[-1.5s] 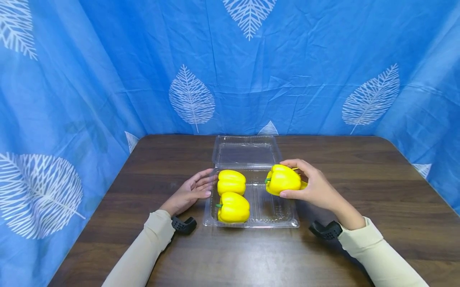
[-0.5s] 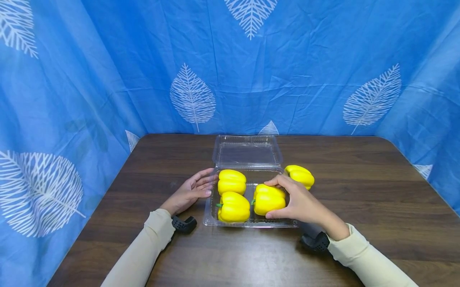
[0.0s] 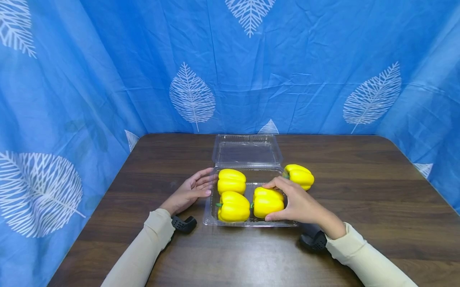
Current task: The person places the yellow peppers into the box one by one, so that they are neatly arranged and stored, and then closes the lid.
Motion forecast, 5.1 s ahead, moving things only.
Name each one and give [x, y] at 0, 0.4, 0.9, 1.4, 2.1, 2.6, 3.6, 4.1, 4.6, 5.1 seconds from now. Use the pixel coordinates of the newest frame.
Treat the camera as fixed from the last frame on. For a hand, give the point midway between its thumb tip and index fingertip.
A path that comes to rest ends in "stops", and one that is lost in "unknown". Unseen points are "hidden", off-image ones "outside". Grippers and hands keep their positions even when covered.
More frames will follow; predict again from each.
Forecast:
right hand: [266, 205] [264, 206] [264, 207] [266, 205] [266, 204] [268, 202] [280, 184] [297, 168] [308, 161] [304, 167]

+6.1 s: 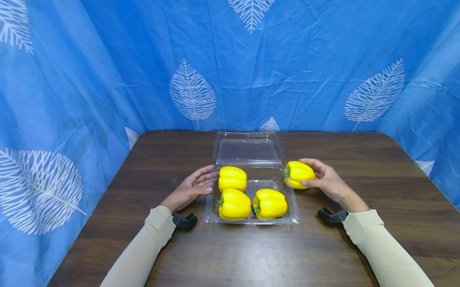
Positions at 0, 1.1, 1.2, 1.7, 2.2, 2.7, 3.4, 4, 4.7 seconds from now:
yellow bell pepper: [300, 175] [305, 169] [306, 167] [304, 166] [294, 168] [289, 169] [276, 172] [271, 174] [268, 180]
right hand: [302, 171] [308, 164] [310, 163] [308, 163] [298, 165] [294, 167] [279, 170] [274, 174] [271, 178]

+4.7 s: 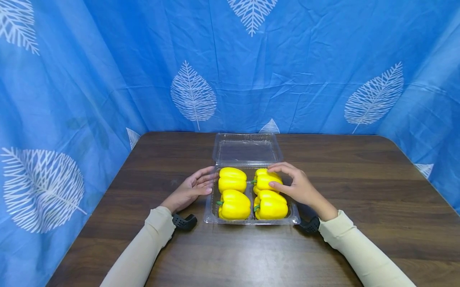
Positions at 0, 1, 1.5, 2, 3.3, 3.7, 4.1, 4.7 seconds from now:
right hand: [271, 179] [281, 170] [290, 162] [287, 166] stops

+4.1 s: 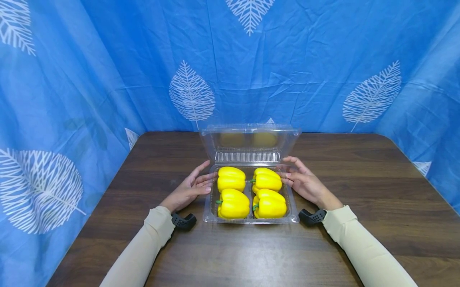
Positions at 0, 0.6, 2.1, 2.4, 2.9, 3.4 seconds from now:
left hand: [211, 174] [211, 175] [210, 171] [209, 180] [209, 197] [211, 206]
right hand: [287, 168] [288, 168] [288, 169] [293, 173] [293, 193] [292, 205]

